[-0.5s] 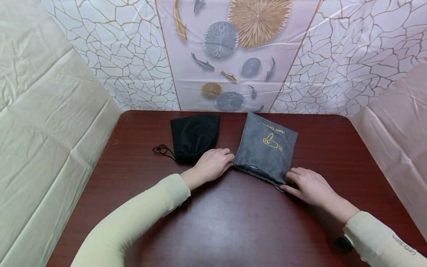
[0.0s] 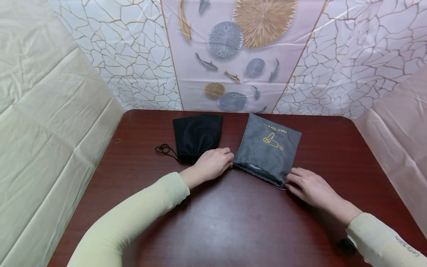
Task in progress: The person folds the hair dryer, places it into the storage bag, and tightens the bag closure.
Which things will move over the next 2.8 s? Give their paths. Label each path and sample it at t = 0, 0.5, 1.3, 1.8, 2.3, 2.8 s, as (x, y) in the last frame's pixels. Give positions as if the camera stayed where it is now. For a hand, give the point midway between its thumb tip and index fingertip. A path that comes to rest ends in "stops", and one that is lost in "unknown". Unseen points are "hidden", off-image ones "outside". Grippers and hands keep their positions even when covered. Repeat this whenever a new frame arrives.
gray drawstring storage bag: (268, 151) (268, 149) (269, 144) (271, 142) (270, 144) (269, 145)
left hand: (235, 163) (235, 164) (232, 151) (217, 146) (212, 151) (226, 151)
right hand: (289, 185) (287, 185) (317, 169) (337, 173) (341, 160) (329, 146)

